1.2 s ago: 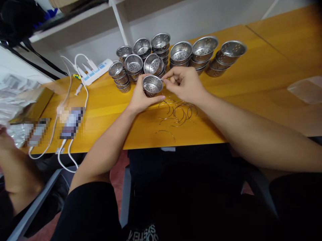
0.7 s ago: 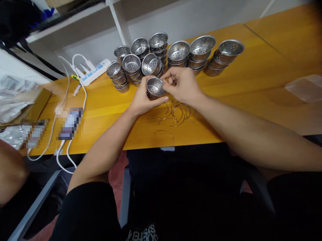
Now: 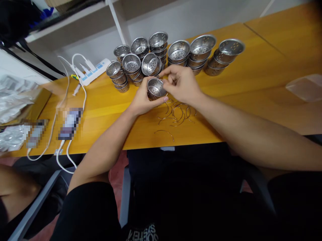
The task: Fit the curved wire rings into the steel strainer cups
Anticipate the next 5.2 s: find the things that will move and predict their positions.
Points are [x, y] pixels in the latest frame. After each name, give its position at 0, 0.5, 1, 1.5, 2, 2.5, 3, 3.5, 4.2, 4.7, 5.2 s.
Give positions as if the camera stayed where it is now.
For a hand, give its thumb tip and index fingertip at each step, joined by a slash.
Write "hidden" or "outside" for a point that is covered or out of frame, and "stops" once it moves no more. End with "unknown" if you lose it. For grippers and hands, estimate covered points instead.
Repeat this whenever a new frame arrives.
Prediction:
steel strainer cup: [156, 88] [155, 89] [154, 88] [154, 88] [152, 86] [152, 87] [167, 82] stops
stack of steel strainer cups: [122, 54] [122, 54] [122, 54] [122, 54] [122, 54] [122, 54] [122, 54] [122, 54] [122, 54] [123, 54] [115, 55]
left hand: [165, 102]/[158, 78] [163, 102]/[158, 81] [163, 101]/[158, 81] [162, 101]/[158, 81] [160, 97]/[153, 77] [159, 99]/[154, 79] [155, 95]/[150, 86] [154, 94]/[150, 88] [100, 58]/[93, 43] [120, 59]/[114, 55] [124, 57]/[110, 60]
right hand: [152, 85]/[159, 82] [155, 93]/[162, 88] [151, 95]/[162, 89] [154, 96]/[162, 90] [157, 91]/[157, 87] [158, 98]/[154, 94] [164, 90]/[172, 86] [167, 89]/[169, 83] [166, 81]/[170, 83] [167, 80]/[171, 81] [168, 78]/[171, 81]

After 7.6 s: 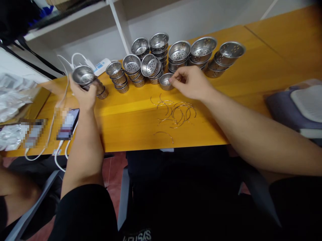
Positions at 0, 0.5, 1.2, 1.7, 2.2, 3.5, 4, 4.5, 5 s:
stack of steel strainer cups: [94, 84] [96, 90] stops
steel strainer cup: hidden [117, 91] [111, 88] [156, 74] [154, 81] [151, 81] [150, 81] [155, 85] [160, 85]
curved wire ring: hidden hidden hidden hidden [172, 108] [168, 92] [165, 77] [163, 76] [164, 79]
left hand: [105, 82]/[94, 75] [127, 102]/[116, 87] [125, 97]/[113, 82] [167, 90]/[155, 63] [160, 93]/[151, 68] [155, 94]/[151, 72] [159, 90]/[149, 68] [164, 94]/[155, 72] [172, 98]/[161, 70]
right hand: [167, 80]/[168, 83] [165, 104]/[164, 101] [171, 104]/[170, 105] [175, 106]/[174, 108] [175, 110]/[176, 109] [168, 95]/[164, 93] [166, 80]/[163, 78] [159, 76]/[161, 77] [162, 75]/[161, 77]

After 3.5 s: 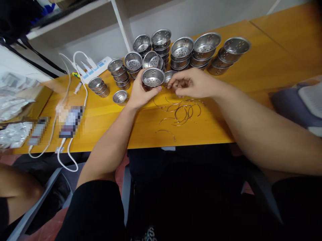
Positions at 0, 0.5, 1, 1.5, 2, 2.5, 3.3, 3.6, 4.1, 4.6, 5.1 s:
steel strainer cup: [153, 79] [151, 79] [156, 83] [162, 82] [162, 82] [158, 82] [160, 83] [159, 83] [159, 81] [177, 54] [173, 66]
curved wire ring: [170, 90] [167, 75] [165, 73] [166, 76] [166, 76] [165, 79] [165, 83] [165, 82] hidden hidden hidden
left hand: [157, 92]/[153, 69] [161, 88]/[150, 66] [166, 92]/[156, 70] [174, 96]/[162, 68] [173, 95]/[164, 67] [164, 90]/[161, 75] [170, 93]/[163, 74] [168, 95]/[162, 73] [172, 89]/[163, 68] [162, 84]/[158, 73] [165, 95]/[168, 86]
right hand: [170, 93]/[166, 91] [168, 77]/[165, 76] [161, 73]/[163, 74] [164, 72]/[162, 75] [165, 75]/[162, 74] [165, 83]/[163, 78] [163, 92]/[169, 86] [163, 91]/[167, 80] [161, 95]/[159, 89] [171, 72]/[182, 64] [167, 77]/[178, 71]

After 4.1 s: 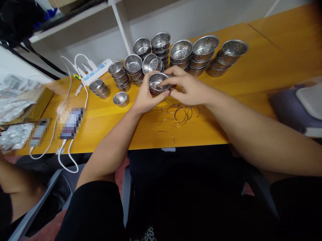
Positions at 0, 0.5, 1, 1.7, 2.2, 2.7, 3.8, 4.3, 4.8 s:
steel strainer cup: [158, 83] [175, 58] [171, 68] [169, 78] stops
steel strainer cup: [121, 100] [121, 100] [121, 100] [121, 100] [121, 99] [139, 100] [157, 89] [154, 87] [160, 86]
curved wire ring: hidden hidden hidden hidden hidden [177, 108] [168, 77] [168, 74] [165, 78]
left hand: [171, 90]/[163, 70] [162, 86]/[158, 75] [165, 96]/[168, 88] [163, 97]/[164, 94] [130, 96]/[116, 92] [138, 99]/[139, 89] [164, 101]/[162, 80] [167, 98]/[158, 77] [172, 101]/[164, 72]
right hand: [160, 96]/[158, 91] [170, 74]/[181, 66] [166, 78]/[177, 73] [166, 87]/[171, 77] [170, 92]/[182, 91] [181, 105]/[178, 106] [164, 80]/[168, 80] [161, 77]/[168, 78] [157, 79]/[161, 77]

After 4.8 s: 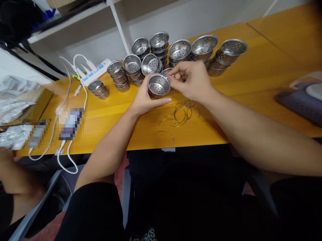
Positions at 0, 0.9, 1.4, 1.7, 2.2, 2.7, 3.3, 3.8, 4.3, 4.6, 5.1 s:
steel strainer cup: [159, 86] [160, 88] [157, 88] [157, 87] [156, 84] [155, 84] [157, 86] [170, 66] [168, 72] stops
curved wire ring: [164, 78] [164, 82] [162, 85] [162, 85] hidden hidden hidden hidden hidden hidden hidden
left hand: [172, 101]/[163, 72] [172, 96]/[163, 81] [167, 99]/[162, 80] [167, 98]/[161, 78] [164, 96]/[157, 75] [161, 97]/[156, 72] [167, 96]/[159, 74] [164, 95]/[158, 81] [165, 97]/[160, 86] [163, 91]/[156, 89] [92, 69]/[79, 85]
right hand: [156, 79]/[160, 77] [155, 77]/[158, 82] [160, 91]/[167, 86] [157, 93]/[167, 87] [160, 86]/[161, 87] [160, 92]/[156, 84] [159, 99]/[155, 92] [169, 75]/[171, 74] [165, 84]/[165, 73] [167, 79]/[167, 75] [168, 81]/[171, 82]

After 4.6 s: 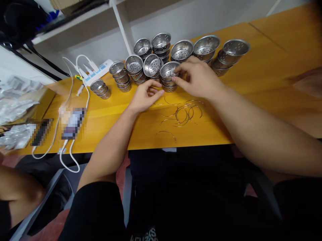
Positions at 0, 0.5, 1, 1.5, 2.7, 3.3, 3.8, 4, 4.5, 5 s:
steel strainer cup: [98, 86] [98, 86] [99, 85] [100, 84] [145, 71] [158, 83] [158, 83] [160, 84] stops
curved wire ring: hidden hidden [181, 109] [179, 110] [172, 70] [169, 73] [171, 69] [166, 76] [166, 73] [171, 80]
left hand: [165, 91]/[158, 89] [95, 69]/[82, 85] [107, 77]/[99, 85] [109, 79]/[95, 87] [154, 86]/[139, 60] [166, 95]/[157, 70] [165, 95]/[157, 72] [166, 96]/[159, 71] [166, 98]/[161, 74] [166, 102]/[162, 75]
right hand: [168, 79]/[169, 75] [170, 81]/[173, 82] [183, 110]/[184, 107] [185, 109]/[183, 110] [162, 72]/[165, 67] [157, 80]/[161, 67] [170, 68]/[166, 67] [160, 79]/[162, 74] [164, 72]/[163, 70] [160, 87]/[170, 84]

